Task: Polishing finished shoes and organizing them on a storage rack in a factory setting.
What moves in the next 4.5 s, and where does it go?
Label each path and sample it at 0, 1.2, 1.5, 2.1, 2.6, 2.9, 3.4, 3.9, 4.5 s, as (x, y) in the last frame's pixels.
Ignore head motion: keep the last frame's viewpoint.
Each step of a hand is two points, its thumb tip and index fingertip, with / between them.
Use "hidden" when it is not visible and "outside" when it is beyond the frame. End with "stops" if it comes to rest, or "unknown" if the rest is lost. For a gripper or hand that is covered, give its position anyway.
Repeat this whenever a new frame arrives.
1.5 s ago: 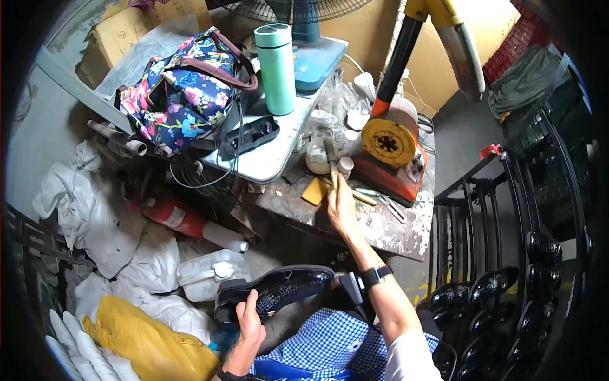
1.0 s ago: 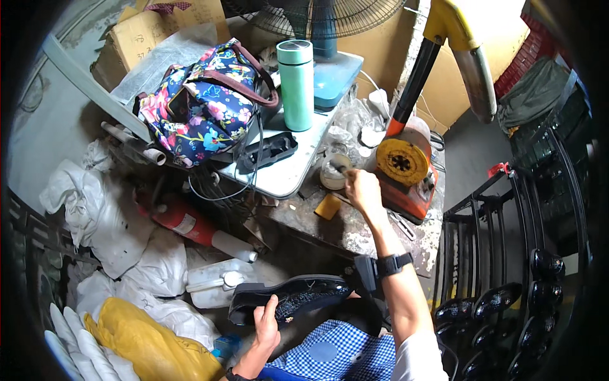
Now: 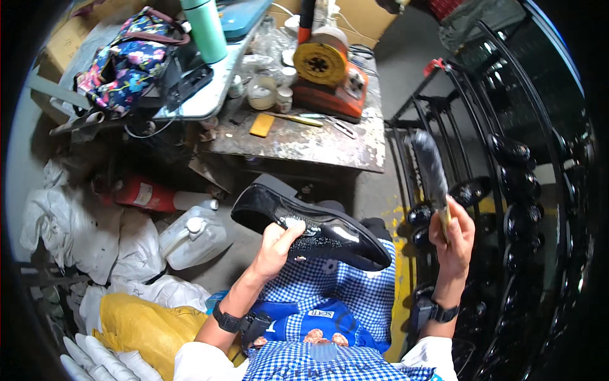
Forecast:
cloth-wrapped polishing stick: (437, 186) (397, 224) (397, 223) (420, 224) (425, 265) (415, 286) (390, 309) (382, 295) (385, 297)
glossy black loafer: (309, 227) (361, 52) (363, 47) (382, 82) (372, 228) (372, 244) (365, 242) stops
left hand: (302, 226)/(314, 232) (365, 41)/(378, 43) (370, 37)/(382, 39) (390, 66)/(396, 73) (371, 226)/(363, 234) (380, 249)/(378, 243) (371, 237)/(366, 235) stops
right hand: (454, 220)/(439, 195) (397, 250)/(400, 239) (396, 251)/(400, 238) (416, 253)/(419, 239) (432, 295)/(435, 281) (423, 312)/(427, 299) (399, 338)/(403, 324) (393, 326)/(396, 313) (394, 329)/(398, 315)

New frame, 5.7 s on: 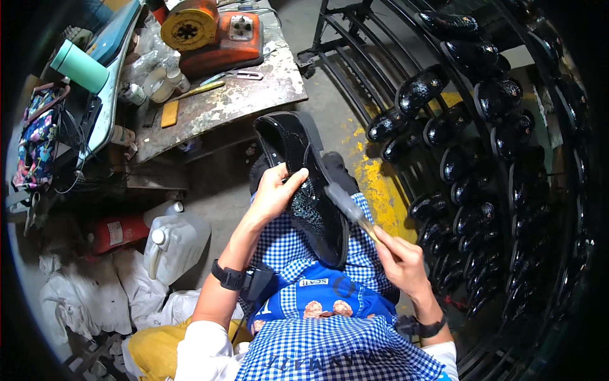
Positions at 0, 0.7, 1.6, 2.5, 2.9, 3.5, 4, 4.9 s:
cloth-wrapped polishing stick: (354, 211) (353, 222) (345, 205) (444, 244) (421, 261) (411, 199) (415, 207) (424, 228)
glossy black loafer: (306, 186) (312, 186) (311, 187) (355, 191) (441, 227) (412, 182) (412, 174) (412, 174)
glossy black loafer: hidden hidden hidden (425, 209) (425, 209) (425, 209) (417, 206) (403, 191)
left hand: (304, 172)/(305, 175) (307, 169)/(308, 171) (307, 170)/(309, 174) (318, 157)/(322, 160) (429, 222)/(426, 206) (345, 204)/(356, 195) (345, 208)/(355, 198) (355, 205)/(363, 195)
right hand: (379, 247)/(378, 228) (383, 249)/(380, 232) (376, 235)/(372, 216) (407, 253)/(413, 250) (404, 266)/(417, 249) (403, 191)/(398, 195) (419, 212)/(406, 215) (407, 239)/(400, 239)

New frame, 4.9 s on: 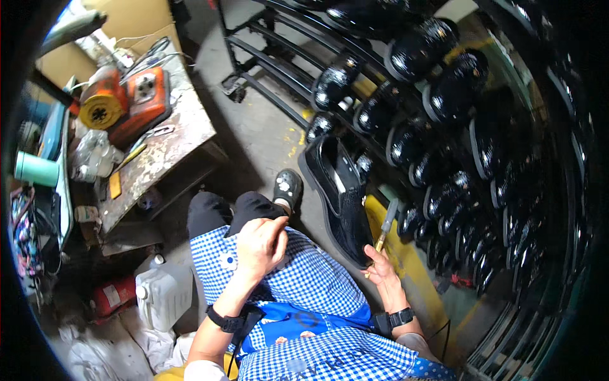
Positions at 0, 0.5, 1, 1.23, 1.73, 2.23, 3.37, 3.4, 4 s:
cloth-wrapped polishing stick: (386, 227) (343, 162) (297, 138) (307, 152) (332, 188) (386, 231) hidden hidden (415, 272)
glossy black loafer: (338, 198) (260, 133) (221, 119) (220, 144) (234, 198) (334, 212) (390, 183) stops
glossy black loafer: (409, 222) (409, 222) (409, 222) (409, 222) (409, 222) (409, 222) (410, 228) (413, 229) (394, 236)
left hand: (281, 231)/(285, 219) (281, 229)/(282, 218) (202, 206)/(206, 190) (141, 192)/(159, 174) (160, 221)/(167, 182) (250, 215)/(245, 188) (292, 228)/(302, 211) (295, 228)/(305, 211) (287, 225)/(295, 211)
right hand: (368, 244)/(363, 244) (303, 194)/(303, 175) (264, 179)/(262, 173) (270, 200)/(270, 173) (316, 225)/(321, 203) (366, 254)/(369, 246) (416, 237)/(402, 240) (419, 239)/(405, 240) (400, 271)/(398, 273)

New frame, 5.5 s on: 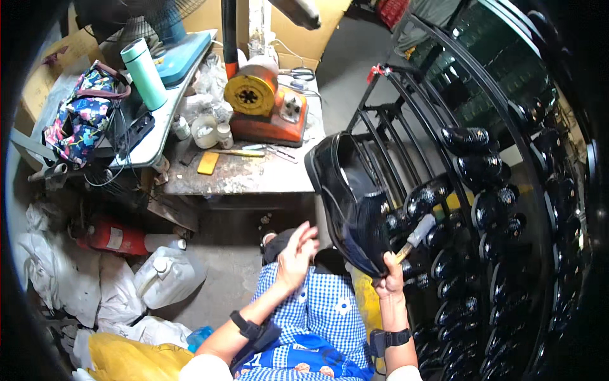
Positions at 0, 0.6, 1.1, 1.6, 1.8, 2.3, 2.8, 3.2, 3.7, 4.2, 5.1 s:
cloth-wrapped polishing stick: (413, 240) (381, 114) (372, 83) (385, 136) (405, 202) (433, 223) (386, 241) (386, 141) (362, 73) (365, 69) (380, 277)
glossy black loafer: (350, 203) (327, 85) (326, 64) (342, 102) (334, 177) (315, 254) (324, 203) (335, 122) (318, 70) (320, 65) (308, 259)
left hand: (307, 236)/(307, 221) (305, 249)/(307, 236) (302, 247)/(304, 235) (295, 249)/(297, 237) (282, 241)/(268, 217) (272, 252)/(294, 259) (287, 197)/(317, 194) (296, 245)/(304, 242) (306, 248)/(311, 245) (304, 248)/(310, 245) (299, 259)/(313, 252)
right hand: (385, 256)/(382, 250) (357, 112)/(355, 122) (349, 77)/(349, 88) (371, 135)/(360, 138) (384, 219)/(377, 219) (410, 244)/(386, 225) (347, 264)/(346, 236) (352, 154)/(358, 146) (332, 80)/(339, 83) (334, 76)/(341, 80) (370, 296)/(363, 288)

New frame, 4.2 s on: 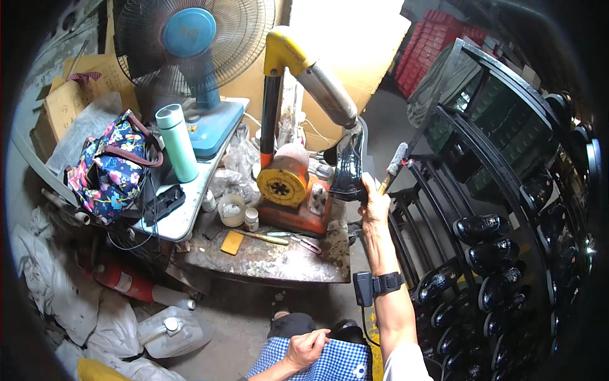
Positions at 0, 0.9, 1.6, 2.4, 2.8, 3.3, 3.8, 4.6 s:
cloth-wrapped polishing stick: (392, 169) (389, 359) (362, 352) (357, 360) (375, 358) (358, 361) (359, 344) (367, 330)
glossy black loafer: (349, 160) (325, 345) (335, 345) stops
left hand: (322, 334)/(326, 331) (317, 344)/(330, 338) (332, 351)/(339, 344) (324, 344)/(345, 345) stops
right hand: (364, 177)/(368, 177) (378, 375)/(372, 367) (366, 374)/(372, 360) (362, 377)/(367, 364) (376, 377)/(379, 362) (360, 376)/(370, 362) (360, 369)/(369, 353) (368, 357)/(376, 341)

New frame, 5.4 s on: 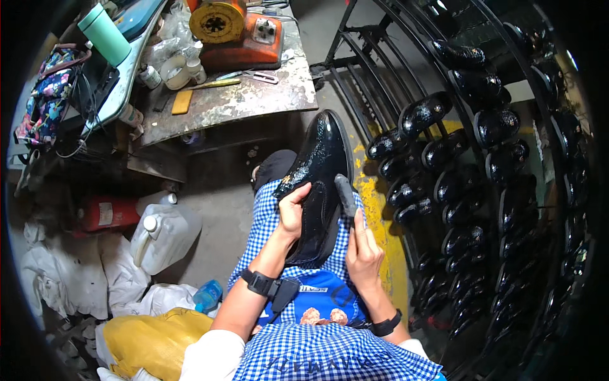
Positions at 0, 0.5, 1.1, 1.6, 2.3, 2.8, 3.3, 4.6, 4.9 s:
cloth-wrapped polishing stick: (347, 202) (349, 172) (348, 177) (346, 202) (343, 177) (357, 179) (347, 164) (442, 276) (411, 306)
glossy black loafer: (317, 187) (319, 183) (318, 185) (317, 183) (315, 180) (313, 183) (319, 184) (398, 218) (412, 242)
left hand: (303, 180)/(325, 176) (304, 178)/(327, 175) (306, 180)/(326, 174) (302, 182)/(323, 176) (305, 180)/(327, 175) (299, 180)/(320, 175) (305, 181)/(327, 177) (406, 266)/(405, 253) (422, 274)/(404, 270)
right hand: (354, 222)/(359, 201) (356, 213)/(359, 190) (356, 211)/(362, 189) (357, 226)/(360, 204) (356, 211)/(359, 190) (367, 203)/(373, 181) (357, 202)/(361, 180) (428, 283)/(446, 260) (410, 297)/(433, 281)

